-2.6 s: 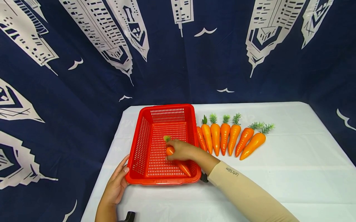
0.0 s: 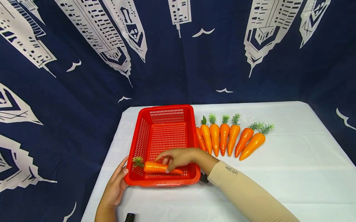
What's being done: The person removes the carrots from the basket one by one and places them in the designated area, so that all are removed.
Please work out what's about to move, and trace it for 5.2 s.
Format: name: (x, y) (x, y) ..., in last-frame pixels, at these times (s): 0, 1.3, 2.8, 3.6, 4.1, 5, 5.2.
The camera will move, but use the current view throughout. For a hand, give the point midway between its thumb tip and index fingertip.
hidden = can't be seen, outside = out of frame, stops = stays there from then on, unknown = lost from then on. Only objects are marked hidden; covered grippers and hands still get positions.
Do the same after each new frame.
orange toy carrot with green leaves: (160, 168) (159, 143) (173, 124) (185, 119) (199, 118) (221, 123) (228, 125)
right hand: (165, 168) (164, 143) (178, 126) (191, 121) (205, 119) (227, 125) (234, 127)

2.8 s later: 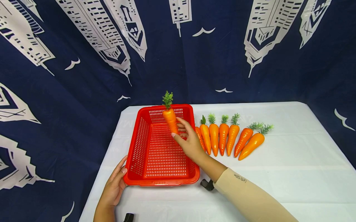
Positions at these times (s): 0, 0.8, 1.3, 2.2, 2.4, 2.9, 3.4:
orange toy carrot with green leaves: (172, 123) (185, 119) (198, 118) (221, 122) (228, 125) (240, 133) hidden
right hand: (178, 125) (191, 120) (204, 119) (227, 125) (233, 127) (246, 134) unknown

